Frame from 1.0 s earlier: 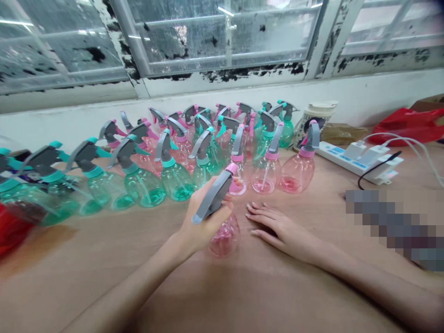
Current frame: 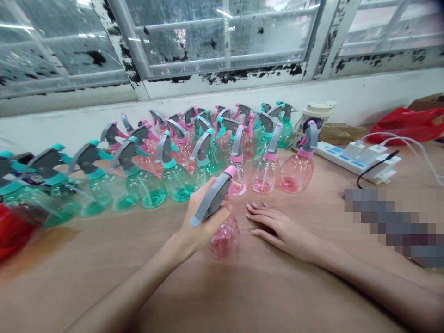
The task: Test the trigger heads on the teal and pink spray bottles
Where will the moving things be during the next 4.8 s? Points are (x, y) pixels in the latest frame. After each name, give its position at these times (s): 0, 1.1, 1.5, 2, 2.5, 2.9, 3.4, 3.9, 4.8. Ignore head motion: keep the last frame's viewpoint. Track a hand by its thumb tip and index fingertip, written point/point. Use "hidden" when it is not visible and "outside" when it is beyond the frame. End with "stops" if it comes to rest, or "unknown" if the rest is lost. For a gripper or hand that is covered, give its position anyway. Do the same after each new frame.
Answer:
pink spray bottle: hidden (281, 224) (324, 195) (325, 165) (324, 160) (326, 168) stops
teal spray bottle: (31, 200) (31, 200) (31, 200) (31, 200) (31, 200) (31, 200) (31, 200) outside hidden

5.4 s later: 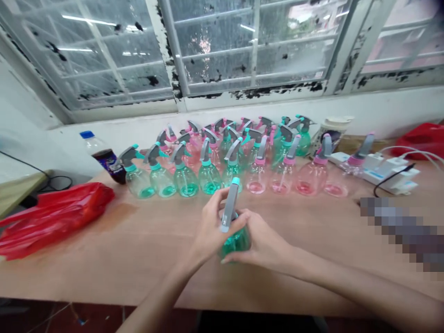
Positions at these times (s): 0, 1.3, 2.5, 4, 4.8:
teal spray bottle: (234, 228) (238, 211) hidden (240, 209) (240, 209)
left hand: (248, 214)/(237, 193) (249, 194)/(253, 187) unknown
right hand: (225, 262)/(223, 220) (262, 229)/(256, 210) stops

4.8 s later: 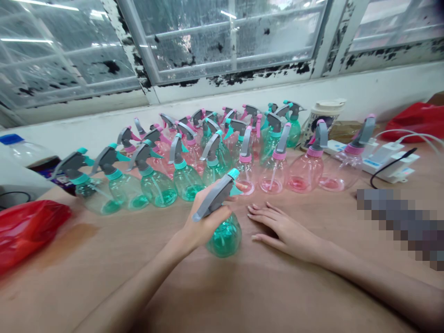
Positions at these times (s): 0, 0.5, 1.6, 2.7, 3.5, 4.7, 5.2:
teal spray bottle: (223, 223) (223, 223) (223, 224) (226, 229) (60, 263) (68, 205) (66, 197)
teal spray bottle: (94, 189) (94, 189) (94, 189) (94, 189) (94, 189) (94, 189) (96, 201)
left hand: (233, 206)/(243, 195) (232, 206)/(243, 191) (232, 206)/(243, 195) (237, 235)/(232, 202) (64, 271)/(54, 253) (70, 206)/(52, 196) (97, 191)/(88, 186)
right hand: (255, 240)/(246, 217) (255, 240)/(246, 217) (255, 240)/(246, 217) (255, 239)/(246, 217) (192, 257)/(187, 246) (108, 243)/(113, 225) (148, 282)/(151, 266)

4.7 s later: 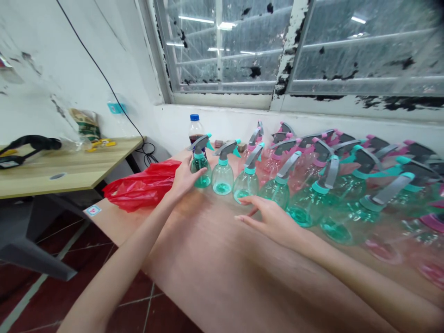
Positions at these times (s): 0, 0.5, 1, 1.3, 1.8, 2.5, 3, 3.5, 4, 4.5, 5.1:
teal spray bottle: (223, 173) (223, 174) (215, 196) (245, 240) (387, 306) (406, 332) (406, 331) (400, 319) (403, 321) (412, 327) (392, 312)
left hand: (204, 169)/(196, 156) (227, 167)/(220, 159) (225, 190)/(209, 185) (263, 235)/(238, 223) (438, 328)/(374, 288) outside outside outside (442, 315)/outside outside outside/(437, 266)
right hand: (239, 218)/(238, 203) (275, 281)/(267, 262) outside outside/(361, 323) outside/(383, 278) outside/(367, 272) (403, 321)/(376, 273) (400, 318)/(376, 272) stops

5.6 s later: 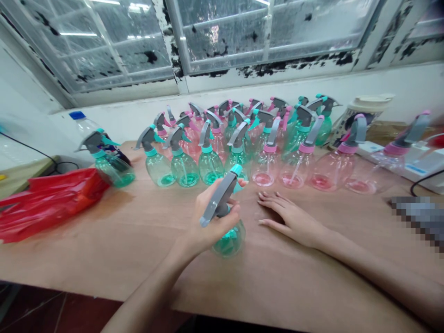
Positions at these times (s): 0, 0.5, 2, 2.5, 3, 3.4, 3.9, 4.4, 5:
teal spray bottle: (227, 222) (226, 222) (226, 224) (227, 221) (228, 222) (226, 225) (227, 224) (225, 224) (196, 233)
left hand: (239, 206)/(244, 186) (239, 207)/(247, 183) (236, 213)/(246, 202) (238, 208)/(248, 180) (238, 208)/(248, 181) (235, 214)/(248, 200) (243, 208)/(246, 179) (243, 219)/(230, 186) (210, 232)/(203, 210)

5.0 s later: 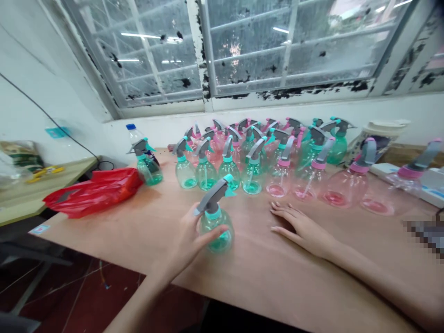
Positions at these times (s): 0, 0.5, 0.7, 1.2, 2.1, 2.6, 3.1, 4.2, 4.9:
teal spray bottle: (216, 223) (150, 193) (155, 182) (162, 174) (164, 167) stops
teal spray bottle: (185, 168) (185, 168) (185, 168) (185, 168) (179, 178) (182, 218) (235, 223) (245, 220) (245, 219)
left hand: (228, 224)/(222, 207) (155, 187)/(147, 185) (161, 178)/(153, 175) (167, 170)/(160, 167) (151, 179)/(149, 176) (189, 200)/(187, 179) (244, 199)/(246, 184) (253, 202)/(256, 198) (258, 207)/(268, 187)
right hand: (272, 229)/(267, 211) (234, 217)/(231, 209) (196, 194)/(197, 189) (179, 175)/(186, 166) (173, 181)/(180, 165) (179, 230)/(188, 211) (243, 244)/(242, 212) (268, 216)/(263, 205) (268, 216)/(264, 204)

